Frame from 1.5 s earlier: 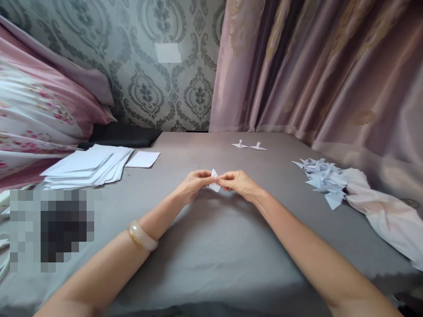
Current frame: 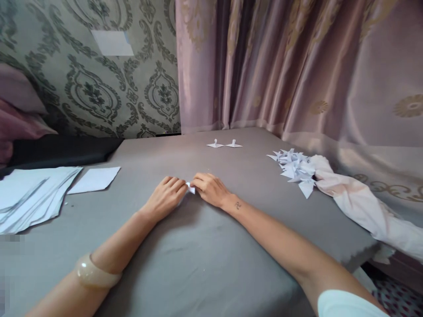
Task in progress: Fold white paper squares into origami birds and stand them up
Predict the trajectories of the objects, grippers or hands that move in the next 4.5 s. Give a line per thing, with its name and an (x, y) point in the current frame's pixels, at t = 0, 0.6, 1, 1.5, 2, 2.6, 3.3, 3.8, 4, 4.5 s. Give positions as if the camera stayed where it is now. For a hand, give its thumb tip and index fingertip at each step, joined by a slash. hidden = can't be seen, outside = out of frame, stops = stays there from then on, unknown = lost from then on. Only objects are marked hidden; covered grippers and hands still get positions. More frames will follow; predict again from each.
left hand: (186, 189)/(187, 189) (189, 197)/(189, 192) (185, 192)/(187, 194) (185, 189)/(184, 194) (186, 188)/(180, 196) (185, 189)/(187, 191) (177, 195)/(189, 194) (171, 196)/(189, 194) (173, 195)/(187, 194) (176, 195)/(188, 193)
right hand: (197, 184)/(191, 187) (200, 193)/(194, 191) (196, 191)/(194, 194) (194, 188)/(195, 193) (193, 188)/(198, 193) (194, 189)/(193, 189) (205, 192)/(190, 191) (203, 192)/(192, 196) stops

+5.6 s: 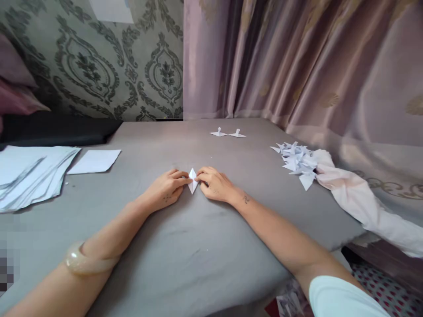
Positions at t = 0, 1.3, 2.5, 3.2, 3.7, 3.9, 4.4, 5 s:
partly folded white origami paper: (192, 180) (187, 169) (188, 172) (190, 187) stops
left hand: (182, 187)/(194, 185) (187, 168)/(181, 162) (190, 174)/(190, 174) (184, 193)/(189, 188) (184, 188)/(186, 189) (185, 185)/(184, 188) (186, 184)/(183, 188) (186, 184)/(189, 184)
right hand: (203, 184)/(193, 185) (196, 165)/(198, 165) (192, 173)/(192, 174) (201, 189)/(193, 187) (196, 183)/(194, 187) (194, 181)/(195, 186) (194, 181)/(197, 186) (195, 181)/(195, 182)

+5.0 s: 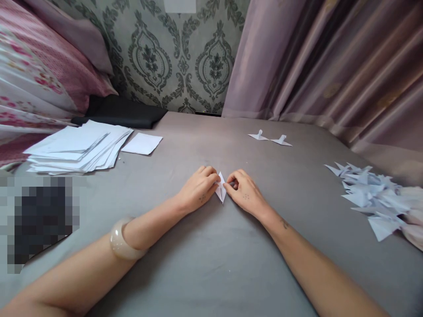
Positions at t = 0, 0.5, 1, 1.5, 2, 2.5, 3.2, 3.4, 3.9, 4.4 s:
left hand: (218, 184)/(220, 185) (213, 197)/(215, 196) (206, 194)/(220, 189) (206, 193)/(221, 192) (207, 193)/(220, 190) (214, 188)/(214, 177) (219, 189)/(221, 180) (220, 192)/(222, 181) (221, 191)/(223, 184) (223, 193)/(225, 184)
right hand: (227, 184)/(227, 185) (225, 184)/(218, 182) (227, 189)/(221, 188) (237, 195)/(219, 191) (236, 190)/(227, 188) (223, 187)/(224, 187) (235, 187)/(237, 186) (236, 187)/(237, 185) (235, 190)/(231, 187) (227, 193)/(230, 192)

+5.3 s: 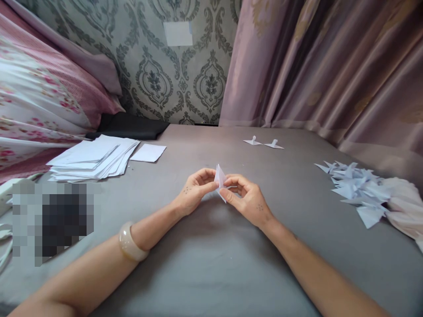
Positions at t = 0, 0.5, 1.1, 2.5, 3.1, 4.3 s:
partly folded white origami paper: (220, 182) (221, 180) (222, 181) (225, 184) (232, 188) (221, 168)
left hand: (221, 184)/(219, 178) (222, 183)/(219, 178) (221, 184)/(220, 179) (232, 179)/(228, 181) (238, 186)/(233, 186) (221, 163)/(220, 167)
right hand: (222, 192)/(224, 187) (227, 186)/(223, 186) (224, 185)/(229, 177) (227, 174)/(229, 179) (231, 172)/(230, 180) (224, 174)/(224, 173)

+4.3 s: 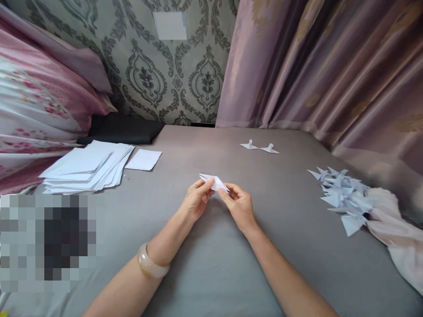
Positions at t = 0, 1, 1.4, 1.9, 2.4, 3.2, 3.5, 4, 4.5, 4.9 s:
partly folded white origami paper: (215, 183) (211, 184) (210, 185) (211, 187) (210, 188) (212, 186) (215, 192) (216, 198) (223, 193) (223, 190)
left hand: (215, 179)/(215, 180) (216, 181)/(213, 182) (217, 182)/(213, 182) (219, 185)/(213, 187) (215, 184)/(212, 186) (213, 180)/(213, 183) (218, 184)/(217, 187) (219, 183)/(219, 189) (219, 182)/(221, 190) (223, 188)/(220, 192)
right hand: (219, 190)/(219, 186) (217, 193)/(216, 194) (218, 192)/(217, 196) (214, 196)/(215, 201) (212, 200)/(217, 204) (215, 197)/(218, 203) (215, 198)/(217, 197) (219, 194)/(220, 196) (227, 190)/(227, 189) (227, 189)/(226, 189)

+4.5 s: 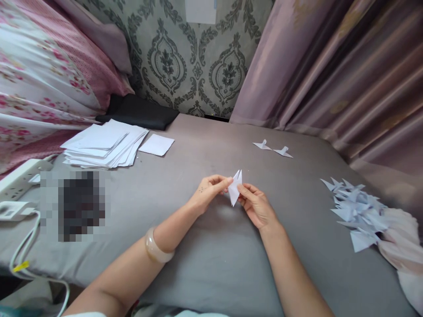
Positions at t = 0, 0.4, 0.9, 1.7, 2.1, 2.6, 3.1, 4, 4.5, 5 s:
left hand: (233, 177)/(232, 185) (236, 184)/(230, 187) (225, 187)/(224, 192) (220, 194)/(226, 190) (222, 188)/(225, 190) (223, 186)/(223, 188) (223, 186)/(222, 188) (223, 197)/(224, 196) (211, 188)/(221, 185) (219, 195)/(224, 193)
right hand: (238, 186)/(237, 186) (239, 186)/(237, 185) (233, 188)/(234, 188) (234, 195)/(228, 191) (234, 189)/(229, 190) (233, 188)/(232, 190) (232, 187)/(232, 191) (233, 194)/(224, 187) (233, 196)/(223, 189) (236, 196)/(227, 190)

